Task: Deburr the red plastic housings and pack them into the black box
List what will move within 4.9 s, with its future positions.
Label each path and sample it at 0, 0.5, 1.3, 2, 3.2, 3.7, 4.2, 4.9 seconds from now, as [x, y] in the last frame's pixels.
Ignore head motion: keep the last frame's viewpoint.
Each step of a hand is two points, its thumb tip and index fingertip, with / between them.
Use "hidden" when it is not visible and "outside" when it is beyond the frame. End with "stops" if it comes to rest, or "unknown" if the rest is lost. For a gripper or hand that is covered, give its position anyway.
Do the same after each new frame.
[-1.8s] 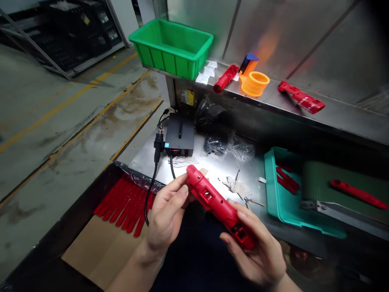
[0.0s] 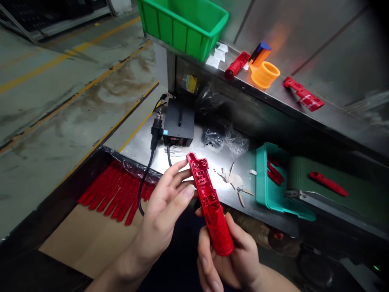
red plastic housing: [210, 204] [203, 207] [170, 201] [178, 196] [128, 213] [135, 207] [131, 213] [122, 224]
left hand: [190, 182]/[188, 160] [208, 204]/[202, 173] [177, 197]/[172, 174] [180, 183]/[180, 174] [141, 214]/[139, 211] [140, 212]/[135, 210] unknown
right hand: [224, 211]/[197, 210] [209, 209]/[192, 238] [186, 212]/[168, 252] [196, 222]/[173, 226] [179, 229]/[182, 223] [185, 229]/[187, 224] [192, 230]/[192, 224] [199, 223]/[197, 218]

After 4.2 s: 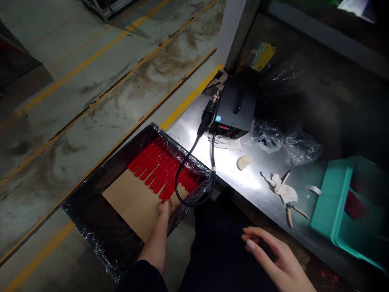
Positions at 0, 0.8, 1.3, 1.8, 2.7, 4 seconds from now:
red plastic housing: [167, 189] [161, 198] [248, 220] [270, 209] [299, 246] [224, 206]
right hand: [247, 243]/[242, 232] [259, 239]/[251, 228] [251, 228]/[257, 202] [259, 233]/[256, 212] unknown

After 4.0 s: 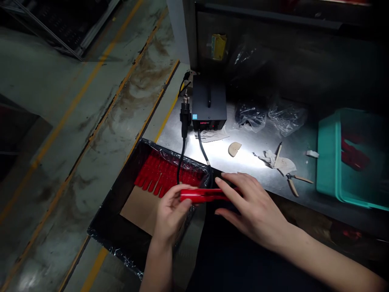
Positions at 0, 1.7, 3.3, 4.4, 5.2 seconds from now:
white cloth: [282, 164] [282, 164] outside outside outside
left hand: [186, 201]/[183, 189] [248, 181]/[237, 173] outside outside outside
right hand: [225, 205]/[220, 183] [354, 169]/[345, 167] outside outside unknown

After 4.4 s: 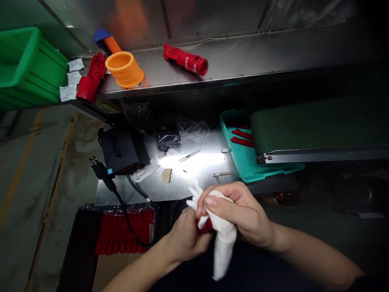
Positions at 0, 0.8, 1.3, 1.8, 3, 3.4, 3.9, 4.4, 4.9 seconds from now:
red plastic housing: [205, 224] [217, 250] hidden hidden [225, 246] [155, 202] [121, 198] [128, 198] [148, 191]
white cloth: [222, 231] [241, 246] [243, 240] [242, 241] [234, 235] [195, 177] stops
small black insert: hidden hidden hidden hidden hidden hidden hidden [170, 158] [160, 169]
left hand: [211, 226]/[209, 210] [211, 237]/[210, 236] unknown
right hand: [205, 198]/[198, 217] [222, 236]/[210, 235] [226, 218]/[219, 224] [222, 221]/[218, 229] [210, 214]/[204, 223] [181, 168]/[184, 164] [165, 157]/[166, 153] [168, 156]/[170, 156] [161, 170]/[167, 174]

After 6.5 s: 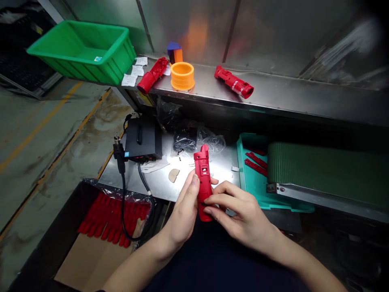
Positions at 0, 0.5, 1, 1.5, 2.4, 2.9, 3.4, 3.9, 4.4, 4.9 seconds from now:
red plastic housing: [204, 184] [200, 171] [206, 170] [211, 173] [195, 187] [199, 190] [196, 192] [193, 191] [193, 189] [191, 189]
small cutting pliers: hidden hidden hidden hidden [222, 205] [215, 206] [214, 206] [213, 205] [207, 204] [201, 202]
small black insert: [218, 189] [212, 191] [217, 190] [218, 189] [196, 204] [200, 209] [198, 210] [196, 209] [195, 208] [190, 205]
left hand: [196, 174]/[213, 172] [205, 184]/[204, 166] [215, 187]/[211, 165] [218, 188]/[214, 167] [195, 174]/[199, 173] [199, 176]/[203, 173] [199, 178]/[202, 176] [196, 178]/[200, 175] [197, 176]/[200, 179] [190, 175]/[197, 181]
right hand: [209, 208]/[201, 204] [214, 197]/[213, 189] [220, 192]/[220, 177] [224, 183]/[225, 169] [230, 211]/[219, 203] [222, 209]/[222, 203] [222, 207]/[223, 204] [221, 207]/[221, 204] [221, 204]/[218, 202] [213, 198]/[212, 198]

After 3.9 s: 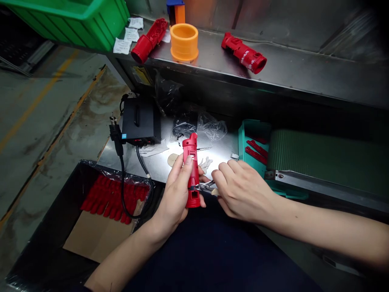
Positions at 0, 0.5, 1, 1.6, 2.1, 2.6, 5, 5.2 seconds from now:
red plastic housing: [191, 171] [191, 169] [189, 169] [177, 163] [179, 165] [183, 168] [211, 175] [178, 168]
white cloth: [205, 165] [205, 165] [205, 165] [205, 165] [205, 165] [205, 165] [236, 168] [211, 170]
small cutting pliers: [210, 187] [206, 187] [199, 185] [218, 181] [230, 174] [218, 178] hidden hidden
small black insert: [193, 188] [193, 187] [187, 184] [180, 180] hidden hidden hidden hidden
left hand: [196, 157]/[199, 155] [196, 155]/[199, 159] [189, 154]/[196, 162] [173, 150]/[185, 156] [191, 162]/[188, 147] [167, 148]/[196, 151] [224, 192]/[216, 166] [201, 174]/[188, 153]
right hand: [219, 188]/[219, 185] [219, 185]/[216, 183] [212, 180]/[210, 180] [223, 181]/[220, 183] [226, 178]/[220, 166] [213, 179]/[216, 174] [223, 164]/[227, 170] [211, 163]/[213, 167]

